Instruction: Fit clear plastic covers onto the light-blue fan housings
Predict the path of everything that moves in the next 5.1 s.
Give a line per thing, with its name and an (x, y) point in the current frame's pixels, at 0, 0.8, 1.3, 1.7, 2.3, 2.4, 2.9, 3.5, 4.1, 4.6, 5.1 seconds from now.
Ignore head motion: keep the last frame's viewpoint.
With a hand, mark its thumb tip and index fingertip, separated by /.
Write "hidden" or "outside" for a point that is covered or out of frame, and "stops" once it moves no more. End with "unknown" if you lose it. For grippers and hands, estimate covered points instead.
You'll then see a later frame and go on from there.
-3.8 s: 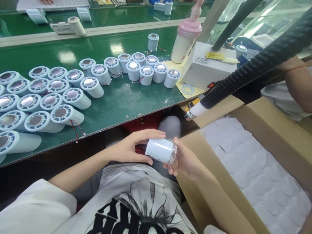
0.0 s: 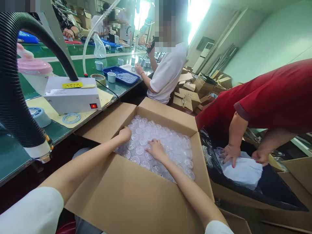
clear plastic liner bag: (155, 148) (156, 149) (155, 148) (155, 148) (156, 150) (156, 150) (156, 150) (156, 151) (154, 153) (157, 153) (156, 155)
left hand: (134, 135)/(132, 132) (147, 140)/(146, 137) (143, 127)/(142, 125) (142, 126)/(141, 126) (154, 137)/(153, 136) (153, 133)/(152, 132) (147, 126)/(146, 127) (149, 128)/(147, 127) (148, 123)/(147, 124) (148, 125)/(147, 124) (149, 133)/(148, 131)
right hand: (147, 148)/(148, 143) (167, 134)/(168, 132) (152, 139)/(154, 136) (152, 139)/(153, 137) (154, 135)/(155, 134) (155, 135)/(156, 135) (151, 140)/(155, 135) (155, 133)/(156, 132) (150, 131)/(151, 129) (161, 130)/(162, 130) (154, 128)/(155, 126)

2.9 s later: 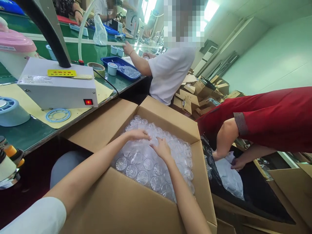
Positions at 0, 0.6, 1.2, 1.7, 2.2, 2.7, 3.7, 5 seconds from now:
left hand: (147, 129)/(146, 129) (149, 131)/(146, 128) (149, 125)/(147, 126) (148, 128)/(146, 126) (148, 137)/(148, 134) (140, 154)/(136, 152) (143, 150)/(142, 147) (136, 164)/(135, 159)
right hand: (150, 144)/(154, 139) (155, 137)/(155, 136) (149, 134)/(150, 131) (162, 135)/(162, 133) (154, 131)/(155, 129) (155, 126)/(156, 125) (168, 143)/(168, 146) (152, 155)/(155, 156)

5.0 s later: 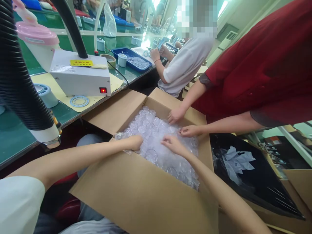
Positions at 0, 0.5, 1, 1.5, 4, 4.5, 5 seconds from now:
clear plastic liner bag: (158, 144) (161, 144) (160, 145) (163, 146) (128, 153) stops
left hand: (144, 149)/(143, 145) (147, 150)/(145, 145) (147, 150)/(147, 146) (153, 138)/(148, 139) outside unknown
right hand: (159, 141)/(162, 143) (170, 153)/(172, 155) (168, 147)/(167, 147) (175, 148)/(178, 152) unknown

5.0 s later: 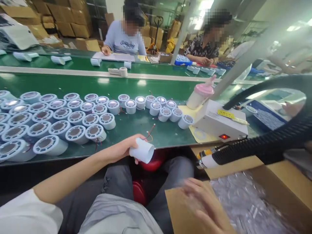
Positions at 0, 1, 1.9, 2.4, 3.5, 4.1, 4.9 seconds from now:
light-blue fan housing: (142, 150) (156, 181) (155, 183) (170, 174) (192, 189) (180, 197) (177, 200)
clear plastic cover: (191, 197) (160, 183) (160, 185) (175, 177) (195, 192) (184, 200) (182, 204)
left hand: (140, 145)/(145, 144) (155, 201)/(168, 172) (152, 204)/(166, 168) (164, 184)/(170, 157) (169, 200)/(182, 173) (163, 212)/(178, 178) (157, 217)/(179, 184)
right hand: (199, 210)/(188, 188) (170, 176)/(172, 188) (164, 202)/(167, 177) (170, 193)/(178, 175) (180, 205)/(188, 189) (176, 212)/(180, 199) (173, 221)/(179, 193)

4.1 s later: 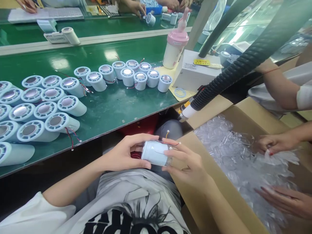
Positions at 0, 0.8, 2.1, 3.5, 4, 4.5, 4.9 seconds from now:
light-blue fan housing: (155, 153) (152, 157) (145, 160) hidden hidden (74, 54) (74, 54)
clear plastic cover: (160, 154) (158, 158) (151, 161) hidden hidden (73, 55) (73, 55)
light-blue fan housing: (97, 81) (97, 81) (97, 81) (97, 81) (97, 81) (104, 113) (115, 141)
clear plastic cover: hidden hidden hidden hidden hidden (164, 149) (136, 133)
light-blue fan housing: (107, 73) (107, 73) (107, 73) (107, 73) (107, 73) (104, 93) (110, 112)
left hand: (151, 169)/(160, 139) (147, 175)/(161, 143) (143, 177)/(158, 149) unknown
right hand: (164, 165)/(163, 154) (161, 172)/(163, 150) (165, 145)/(155, 167) (217, 142)/(218, 142) unknown

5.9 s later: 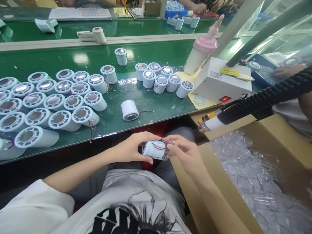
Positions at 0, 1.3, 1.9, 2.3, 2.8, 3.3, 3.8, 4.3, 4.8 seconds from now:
light-blue fan housing: (155, 150) (156, 156) (156, 157) (167, 142) (192, 133) (184, 129) (182, 135) (185, 141) (182, 147)
clear plastic cover: (159, 150) (163, 157) (162, 158) (173, 150) (194, 138) (188, 136) (195, 142) (188, 143) (186, 149)
left hand: (155, 164)/(162, 139) (149, 173)/(164, 141) (148, 174)/(163, 143) (163, 154)/(172, 126) (196, 136)/(199, 125) (188, 134)/(190, 120) (180, 142)/(193, 138) (179, 151)/(198, 137) (176, 160)/(188, 135)
right hand: (167, 143)/(170, 154) (166, 166)/(166, 147) (169, 148)/(164, 153) (178, 137)/(166, 145) (201, 133)/(188, 132) (194, 129)/(181, 130) (203, 130)/(189, 140) (193, 132)/(182, 144) (201, 156)/(186, 139)

